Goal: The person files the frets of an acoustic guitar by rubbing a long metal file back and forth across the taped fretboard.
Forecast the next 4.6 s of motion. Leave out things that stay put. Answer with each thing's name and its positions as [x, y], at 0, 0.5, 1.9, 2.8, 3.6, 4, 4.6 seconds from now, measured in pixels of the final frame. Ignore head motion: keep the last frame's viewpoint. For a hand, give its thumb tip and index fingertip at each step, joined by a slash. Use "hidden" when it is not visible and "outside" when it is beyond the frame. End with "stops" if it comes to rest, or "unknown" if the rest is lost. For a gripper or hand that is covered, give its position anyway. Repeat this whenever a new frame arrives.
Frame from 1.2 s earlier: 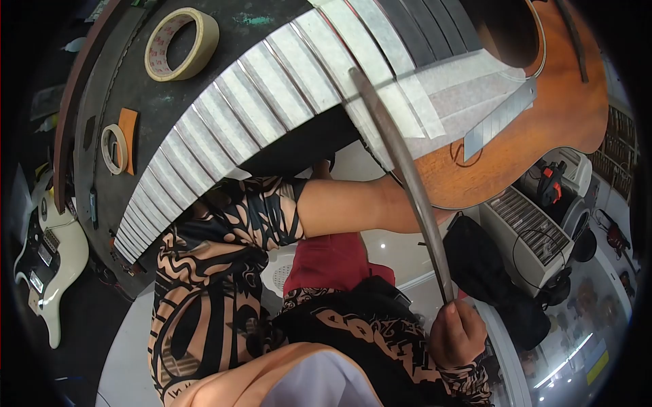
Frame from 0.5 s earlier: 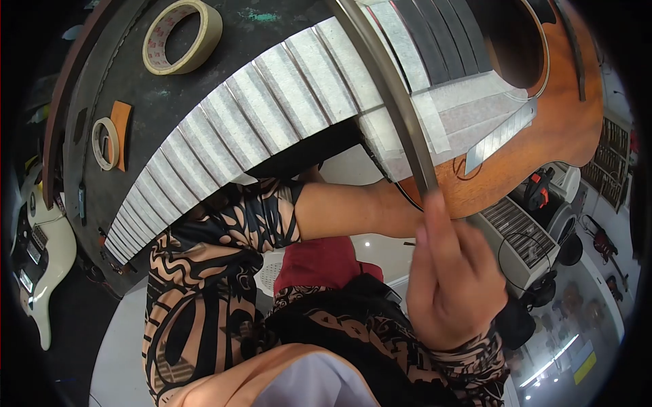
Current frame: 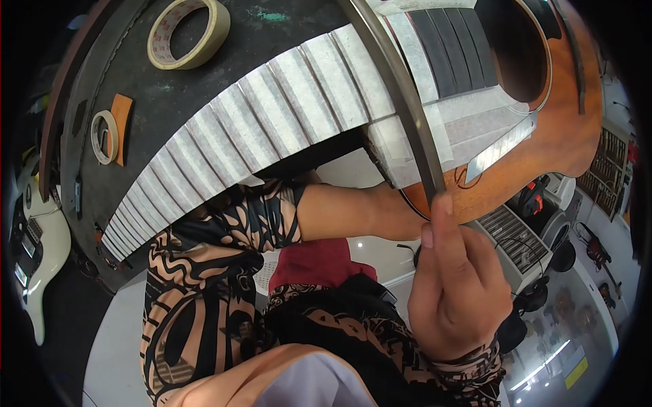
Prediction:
long metal file: [404, 94] [408, 85] [427, 143] [440, 120] [422, 163] [414, 176] [415, 150]
left hand: [436, 219]/[446, 210] [439, 221]/[454, 209] [430, 207]/[442, 198] [439, 210]/[470, 196] [437, 205]/[464, 195] [428, 207]/[465, 194] [439, 212]/[476, 197]
right hand: [427, 252]/[434, 213] [430, 248]/[434, 206] [423, 283]/[427, 271] [446, 252]/[460, 209] [431, 316]/[438, 309] [430, 313]/[436, 305] [428, 294]/[437, 284]

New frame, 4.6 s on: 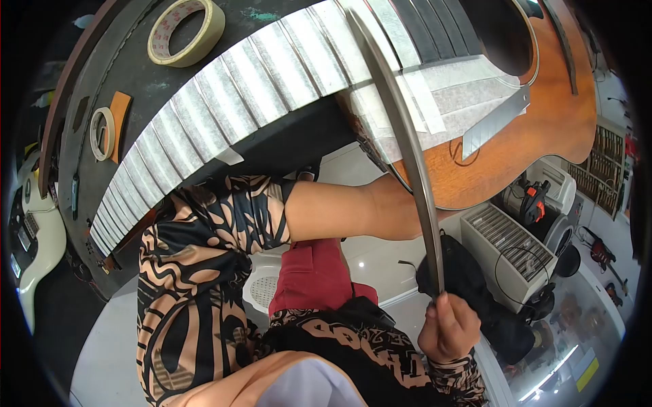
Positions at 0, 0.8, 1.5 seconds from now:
long metal file: [410, 146] [399, 120] [385, 77]
left hand: [439, 213]/[477, 193] [439, 213]/[479, 193] [437, 218]/[451, 205]
right hand: [432, 300]/[441, 285] [432, 285]/[441, 263] [430, 270]/[442, 229]

